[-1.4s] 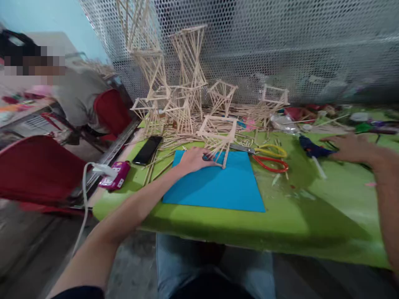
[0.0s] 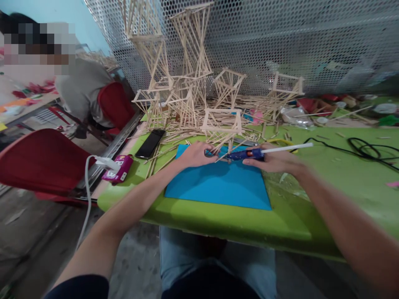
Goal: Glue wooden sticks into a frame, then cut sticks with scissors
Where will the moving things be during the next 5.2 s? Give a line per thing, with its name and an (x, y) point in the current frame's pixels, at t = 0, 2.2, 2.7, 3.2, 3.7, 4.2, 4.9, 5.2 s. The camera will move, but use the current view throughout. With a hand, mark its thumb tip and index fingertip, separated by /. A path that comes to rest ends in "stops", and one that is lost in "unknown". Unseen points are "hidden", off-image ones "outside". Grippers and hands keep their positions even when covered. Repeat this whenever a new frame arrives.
blue hot glue gun: (247, 155) (247, 156) (323, 114) (323, 130) (322, 149) stops
twisted wooden stick frame: (222, 131) (222, 131) (222, 131) (222, 131) (222, 131) (222, 131) (223, 133) (228, 138)
thin wooden stick: (219, 158) (222, 153) (236, 153) (237, 152) (236, 151) (238, 146) (259, 152) (252, 144)
right hand: (242, 160)/(243, 159) (240, 162)/(253, 166) (310, 120)/(309, 125) unknown

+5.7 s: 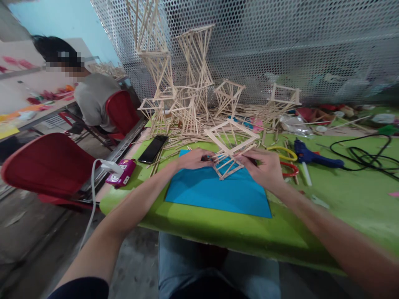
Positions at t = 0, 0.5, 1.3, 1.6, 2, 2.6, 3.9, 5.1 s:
left hand: (216, 165)/(217, 164) (217, 166)/(216, 165) (222, 170)/(220, 165) (222, 169)/(220, 165) (223, 169)/(221, 165) (222, 169)/(221, 166) (223, 170)/(222, 167) (224, 173)/(222, 170)
right hand: (236, 156)/(232, 158) (234, 156)/(230, 158) (242, 149)/(241, 151) (243, 147)/(247, 147) (242, 145)/(250, 149) (242, 145)/(248, 149) (246, 148)/(245, 149) (250, 144)/(251, 146)

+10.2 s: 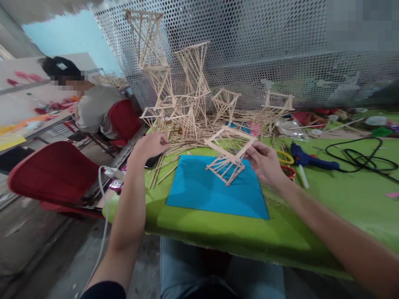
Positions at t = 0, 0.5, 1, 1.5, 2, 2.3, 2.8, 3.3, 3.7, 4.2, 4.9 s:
twisted wooden stick frame: (229, 153) (231, 153) (231, 152) (230, 152) (230, 152) (230, 152) (228, 149) (223, 138) (223, 134) (215, 139) (215, 143)
left hand: (174, 147)/(169, 146) (220, 173)/(217, 163) (226, 177)/(222, 175) (225, 175)/(222, 175) (225, 176)/(221, 175) (222, 172)/(219, 172) (212, 159)/(214, 160) (199, 137)/(204, 133) (229, 165)/(230, 162) (218, 147)/(213, 156) (214, 153)/(210, 156)
right hand: (246, 148)/(248, 148) (247, 148)/(248, 148) (246, 148)/(248, 147) (246, 147)/(248, 147) (247, 148)/(247, 148) (247, 147)/(251, 136) (252, 147)/(249, 137) (248, 148)/(247, 145) (240, 147)/(240, 148) (227, 158)/(228, 159) (224, 168)/(237, 160)

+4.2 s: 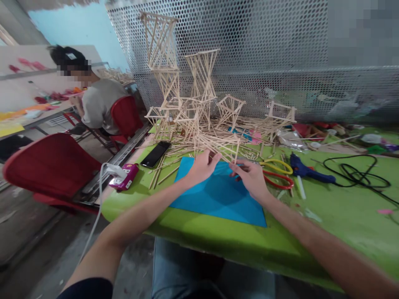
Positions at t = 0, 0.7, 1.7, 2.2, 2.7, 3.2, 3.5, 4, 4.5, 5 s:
left hand: (222, 153)/(215, 161) (217, 158)/(212, 160) (217, 163)/(214, 164) (215, 163)/(214, 162) (206, 168)/(206, 163) (206, 167)/(206, 166) stops
right hand: (230, 164)/(230, 165) (225, 174)/(238, 167) (236, 151)/(227, 145) (235, 149)/(227, 149) (236, 150)/(228, 148) (237, 149)/(229, 148) (238, 148)/(230, 146) (238, 149)/(231, 145) (240, 149)/(234, 145) (245, 151)/(236, 148)

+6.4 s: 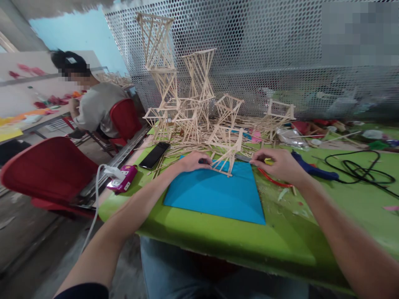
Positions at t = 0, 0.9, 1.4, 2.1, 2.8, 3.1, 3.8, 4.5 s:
right hand: (250, 163)/(253, 162) (247, 167)/(244, 169) (242, 154)/(235, 146) (246, 148)/(239, 146) (236, 148)/(246, 140) (240, 147)/(243, 143) (244, 147)/(240, 145) (248, 147)/(242, 144)

